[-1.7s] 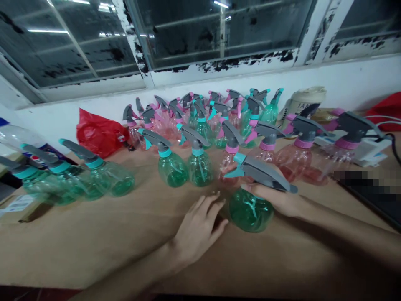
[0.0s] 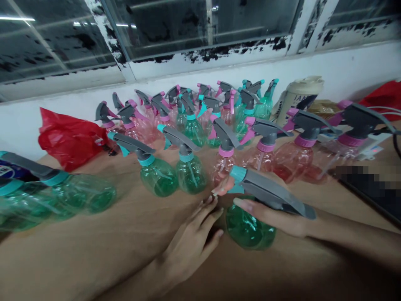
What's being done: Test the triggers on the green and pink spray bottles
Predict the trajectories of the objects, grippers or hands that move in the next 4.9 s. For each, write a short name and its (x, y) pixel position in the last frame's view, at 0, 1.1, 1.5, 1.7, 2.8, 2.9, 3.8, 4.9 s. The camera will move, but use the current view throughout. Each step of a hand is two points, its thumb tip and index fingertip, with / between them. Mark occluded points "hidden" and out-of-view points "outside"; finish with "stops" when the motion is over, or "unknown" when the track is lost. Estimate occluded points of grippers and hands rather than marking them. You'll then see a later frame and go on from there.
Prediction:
green spray bottle: (253, 214) (249, 209) (251, 208) (252, 207) (252, 206) (253, 206) (255, 206) (258, 206)
left hand: (218, 231)/(224, 210) (218, 231)/(224, 209) (218, 230)/(224, 210) (217, 230)/(223, 209) (220, 232)/(225, 212) (221, 231)/(225, 212) (218, 231)/(225, 209) (229, 237)/(225, 207)
right hand: (235, 205)/(226, 200) (236, 204)/(223, 196) (236, 198)/(232, 199) (233, 197)/(237, 205) (233, 199)/(221, 190) unknown

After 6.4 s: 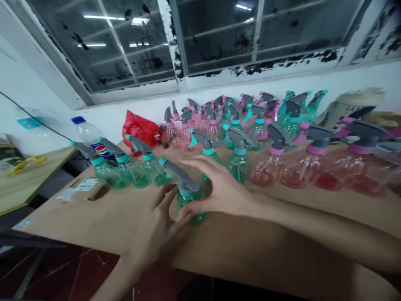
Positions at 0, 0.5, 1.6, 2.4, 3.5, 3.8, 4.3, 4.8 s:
green spray bottle: (190, 197) (181, 169) (180, 164) (183, 162) (186, 158) stops
green spray bottle: (210, 157) (209, 159) (224, 198) (279, 216) (315, 200) (313, 194) (309, 192) (306, 189)
left hand: (194, 209)/(189, 193) (187, 176)/(175, 165) (219, 216)/(209, 187) (189, 165)/(171, 159) (293, 251)/(280, 197) (292, 257)/(270, 194) (279, 255)/(274, 194) unknown
right hand: (181, 215)/(179, 165) (195, 141)/(208, 133) (215, 178)/(227, 181) (304, 242)/(285, 181) (295, 188)/(285, 178) (294, 180)/(289, 181) (293, 181)/(280, 174) (291, 185)/(279, 164)

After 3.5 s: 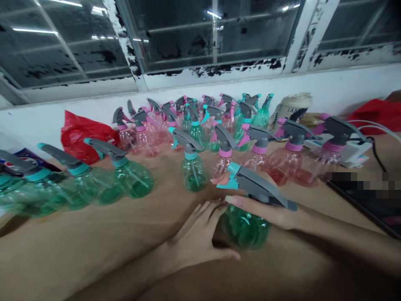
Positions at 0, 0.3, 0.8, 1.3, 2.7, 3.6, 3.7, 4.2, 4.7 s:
green spray bottle: (247, 213) (245, 207) (242, 205) (238, 201) (240, 200) (245, 204) stops
left hand: (241, 265)/(233, 204) (239, 273)/(225, 201) (229, 271)/(227, 202) unknown
right hand: (229, 201)/(222, 191) (228, 193)/(226, 194) (229, 193)/(218, 186) (228, 197)/(214, 176) (228, 190)/(222, 168) (231, 187)/(233, 191) (230, 188)/(230, 187) (228, 190)/(230, 189) (230, 188)/(225, 182)

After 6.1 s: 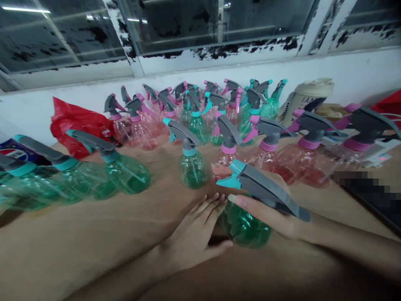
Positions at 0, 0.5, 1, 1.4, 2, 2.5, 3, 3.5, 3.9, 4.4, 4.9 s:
green spray bottle: (249, 212) (250, 213) (251, 213) (250, 213) (238, 218) (191, 215) (157, 180) (161, 167) (155, 167) (156, 164) (156, 164)
green spray bottle: (192, 161) (192, 161) (192, 161) (192, 161) (192, 161) (192, 161) (192, 161) (192, 161) (191, 165) (194, 179) (235, 230)
left hand: (233, 247)/(228, 201) (232, 246)/(228, 201) (231, 244)/(228, 202) (234, 250)/(228, 201) (234, 253)/(226, 200) (198, 245)/(181, 202) (158, 198)/(143, 178) (158, 185)/(144, 165) (152, 192)/(137, 168) (170, 231)/(158, 192) (237, 270)/(223, 204)
right hand: (234, 199)/(241, 206) (232, 199)/(228, 196) (231, 206)/(224, 191) (234, 204)/(233, 192) (218, 204)/(219, 200) (145, 220)/(153, 184) (150, 199)/(158, 170) (194, 178)/(198, 172) (185, 178)/(200, 150) (185, 195)/(205, 170) (243, 262)/(232, 200)

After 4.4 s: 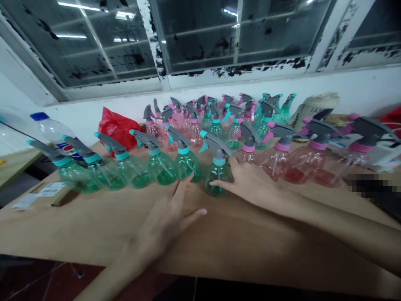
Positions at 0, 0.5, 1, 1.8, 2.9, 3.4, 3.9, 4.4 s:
green spray bottle: (218, 171) (258, 204) (289, 194) (284, 189) (283, 185) (285, 186) (283, 183) (281, 187)
left hand: (203, 207)/(194, 176) (259, 240)/(246, 189) (265, 231)/(258, 182) (250, 218)/(247, 195) (254, 218)/(253, 188) (257, 227)/(253, 192) (247, 212)/(248, 191) (244, 211)/(248, 199)
right hand: (214, 181)/(228, 164) (267, 220)/(255, 182) (272, 177)/(264, 168) (272, 174)/(269, 179) (271, 181)/(260, 168) (274, 174)/(275, 180) (272, 182)/(261, 161) (270, 179)/(258, 169)

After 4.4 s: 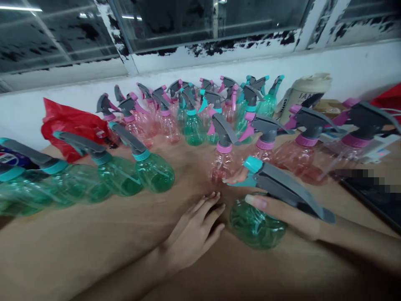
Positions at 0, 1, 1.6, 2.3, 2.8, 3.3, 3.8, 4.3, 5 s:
green spray bottle: (259, 212) (260, 208) (259, 208) (263, 210) (261, 208) (260, 208) (262, 207) (264, 210) (256, 220)
left hand: (222, 225)/(227, 210) (222, 224)/(225, 204) (222, 225)/(226, 206) (221, 224)/(228, 209) (223, 224)/(228, 207) (222, 225)/(228, 207) (222, 224)/(230, 210) (223, 221)/(231, 210) (237, 245)/(230, 201)
right hand: (244, 203)/(230, 186) (242, 201)/(230, 180) (244, 202)/(234, 179) (244, 192)/(255, 202) (242, 201)/(234, 166) (244, 201)/(232, 171) (244, 194)/(243, 191) (246, 198)/(238, 187) (245, 206)/(233, 180)

